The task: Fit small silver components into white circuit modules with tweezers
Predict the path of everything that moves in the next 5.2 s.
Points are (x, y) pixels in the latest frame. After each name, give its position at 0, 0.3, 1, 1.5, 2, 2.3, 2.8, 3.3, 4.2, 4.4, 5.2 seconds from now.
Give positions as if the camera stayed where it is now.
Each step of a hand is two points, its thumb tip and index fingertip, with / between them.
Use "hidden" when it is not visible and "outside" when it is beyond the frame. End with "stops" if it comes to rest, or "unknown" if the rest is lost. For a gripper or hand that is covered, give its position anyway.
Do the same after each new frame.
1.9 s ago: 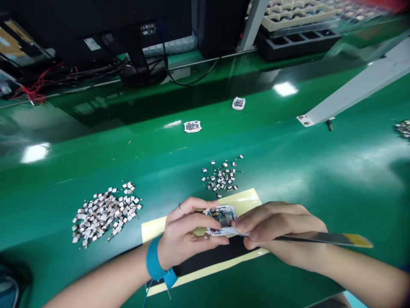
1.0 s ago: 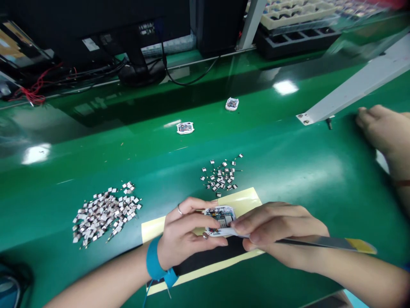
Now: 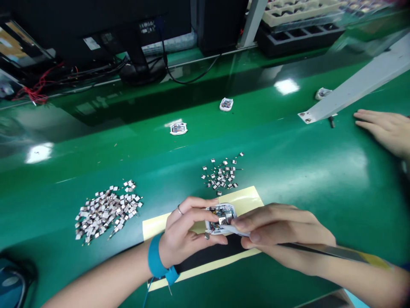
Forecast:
metal tweezers with yellow end: (307, 247) (295, 229) (368, 260) (336, 220) (310, 214) (297, 232) (297, 226) (292, 222) (293, 229) (292, 237) (291, 237)
white circuit module: (220, 219) (221, 215) (150, 128) (144, 134) stops
white circuit module: (178, 128) (178, 128) (178, 128) (190, 145) (229, 208) (230, 207) (231, 210) (229, 210) (229, 212) stops
left hand: (225, 244)/(218, 220) (222, 231)/(217, 216) (152, 133)/(148, 119) (193, 156)/(188, 126) (232, 227)/(228, 192) (232, 226)/(236, 210) (237, 228)/(227, 228) (232, 227)/(225, 231) (242, 236)/(230, 222) (244, 240)/(230, 222) (242, 240)/(230, 222)
right hand: (253, 238)/(250, 244) (249, 227)/(254, 228) (311, 236)/(314, 239) (269, 208)/(277, 208) (259, 221)/(260, 213) (262, 237)/(257, 233) (259, 234)/(256, 225) (255, 241)/(254, 222) (268, 236)/(265, 231) (272, 235)/(260, 240) (266, 233)/(257, 239)

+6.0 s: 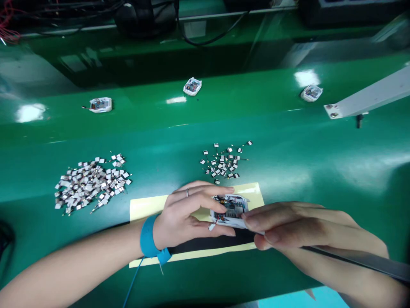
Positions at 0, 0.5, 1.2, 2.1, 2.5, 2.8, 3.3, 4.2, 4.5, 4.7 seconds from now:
metal tweezers with yellow end: (311, 249) (314, 244) hidden (349, 226) (294, 209) (302, 274) (287, 225) (289, 211) (294, 212) (297, 232)
white circuit module: (229, 210) (227, 208) (149, 87) (86, 100) stops
white circuit module: (192, 86) (192, 86) (192, 86) (233, 202) (219, 199) (217, 201) (216, 202) (217, 199) (218, 202) (218, 205)
left hand: (237, 238)/(227, 215) (236, 233)/(225, 215) (154, 88)/(148, 84) (226, 205)/(227, 160) (221, 212)/(220, 178) (220, 209)/(224, 193) (221, 215)/(209, 215) (219, 213)/(212, 214) (220, 220)/(211, 209) (221, 224)/(212, 212)
right hand: (270, 237)/(265, 248) (260, 235)/(263, 241) (305, 228)/(367, 252) (265, 219)/(278, 214) (241, 213)/(246, 209) (249, 239)/(232, 237) (234, 221)/(239, 220) (237, 213)/(248, 211) (244, 218)/(258, 215) (245, 230)/(251, 233)

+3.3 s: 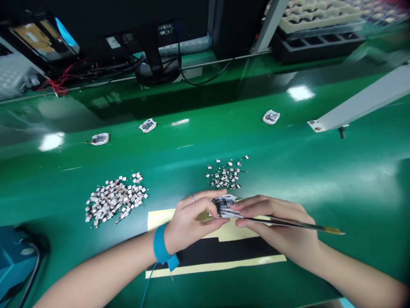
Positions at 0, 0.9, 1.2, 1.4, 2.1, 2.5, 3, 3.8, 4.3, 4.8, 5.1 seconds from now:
metal tweezers with yellow end: (282, 222) (282, 211) (285, 210) (289, 225) (288, 225) (289, 225) (297, 232) (384, 242) (367, 259) (348, 249) (363, 226)
white circuit module: (224, 206) (225, 205) (226, 207) (226, 209) (226, 211) (227, 212) (227, 214) (230, 196) (208, 155) (191, 122) (191, 122)
white circuit module: (271, 117) (271, 117) (271, 117) (271, 117) (271, 117) (271, 117) (271, 117) (271, 117) (271, 117) (244, 116) (236, 192)
left hand: (230, 220)/(220, 220) (228, 219)/(222, 219) (230, 226)/(221, 215) (231, 228)/(222, 217) (233, 231)/(224, 212) (235, 233)/(225, 216) (235, 235)/(226, 218) (233, 212)/(226, 202) (214, 135)/(210, 113) (242, 122)/(243, 107) (226, 197)/(230, 163)
right hand: (241, 223)/(243, 220) (243, 217)/(250, 212) (248, 219)/(257, 213) (250, 230)/(252, 227) (248, 233)/(252, 228) (250, 233)/(254, 229) (252, 234)/(253, 235) (308, 226)/(334, 231) (323, 251)/(361, 268) (304, 239)/(311, 244) (282, 216)/(295, 216)

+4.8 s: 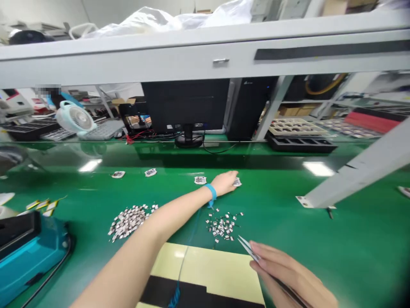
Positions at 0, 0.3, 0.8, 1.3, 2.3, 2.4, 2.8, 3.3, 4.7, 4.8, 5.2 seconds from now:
metal tweezers with yellow end: (275, 278) (285, 264) (253, 250) (251, 262) (248, 253) (250, 256) (247, 254) (247, 252) (256, 274) (254, 273) (252, 263)
white circuit module: (236, 182) (220, 228) (215, 244) (215, 245) (213, 239) (213, 240) (211, 243) stops
left hand: (236, 186)/(237, 176) (214, 239)/(219, 211) (213, 265)/(217, 238) (213, 263)/(211, 260) (212, 257)/(208, 258) (213, 258)/(209, 259) (211, 261)/(207, 263) (213, 264)/(212, 264) (215, 268)/(210, 253) stops
right hand: (257, 275)/(252, 267) (245, 254)/(249, 251) (230, 256)/(230, 244) (227, 265)/(226, 252) (223, 263)/(225, 246) (223, 262)/(221, 249) (225, 268)/(224, 252) (226, 264)/(226, 248) (231, 275)/(221, 260) (230, 273)/(221, 261) (229, 263)/(221, 254)

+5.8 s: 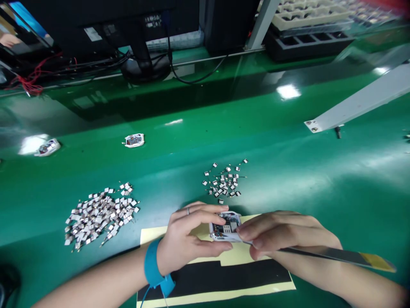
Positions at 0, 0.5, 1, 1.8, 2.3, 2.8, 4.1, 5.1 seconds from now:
metal tweezers with yellow end: (311, 252) (302, 244) outside (301, 240) (259, 238) (230, 259) (235, 250) (249, 207)
white circuit module: (225, 226) (226, 230) (245, 161) (196, 126) stops
small silver component: hidden hidden hidden hidden hidden (229, 205) (225, 198) (232, 219)
left hand: (234, 250)/(226, 225) (235, 253)/(224, 238) (238, 169)/(235, 158) (130, 191)/(139, 185) (136, 190)/(142, 182) (234, 205)/(235, 200) (221, 203)/(233, 195) (229, 223)/(237, 203)
right hand: (258, 250)/(255, 254) (254, 250)/(260, 248) (327, 232)/(358, 235) unknown

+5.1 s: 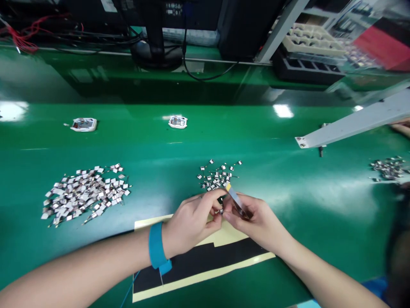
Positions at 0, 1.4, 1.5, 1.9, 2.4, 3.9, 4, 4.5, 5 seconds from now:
metal tweezers with yellow end: (238, 202) (263, 180) (252, 176) (262, 163) (253, 177) (206, 251) (204, 255) (206, 251) (206, 243)
yellow sheet with black foam strip: (201, 246) (201, 246) (201, 246) (204, 250) (203, 249) (202, 231) stops
small silver component: (221, 211) (236, 189) hidden hidden hidden hidden hidden hidden hidden
small silver component: hidden hidden hidden hidden hidden (188, 196) (207, 192) (208, 189) (208, 185)
left hand: (218, 214)/(229, 196) (225, 227)/(217, 229) (228, 245)/(217, 242) (225, 257)/(218, 243) (222, 256)/(227, 225) (189, 189)/(190, 194) (211, 188)/(211, 194) (209, 186)/(211, 185) (210, 186)/(206, 184)
right hand: (224, 214)/(227, 216) (235, 190)/(238, 192) (236, 186)/(238, 187) (247, 167)/(241, 164) (237, 180)/(230, 179) (214, 237)/(205, 229) (215, 236)/(204, 228) (218, 234)/(208, 231) (220, 232)/(213, 237)

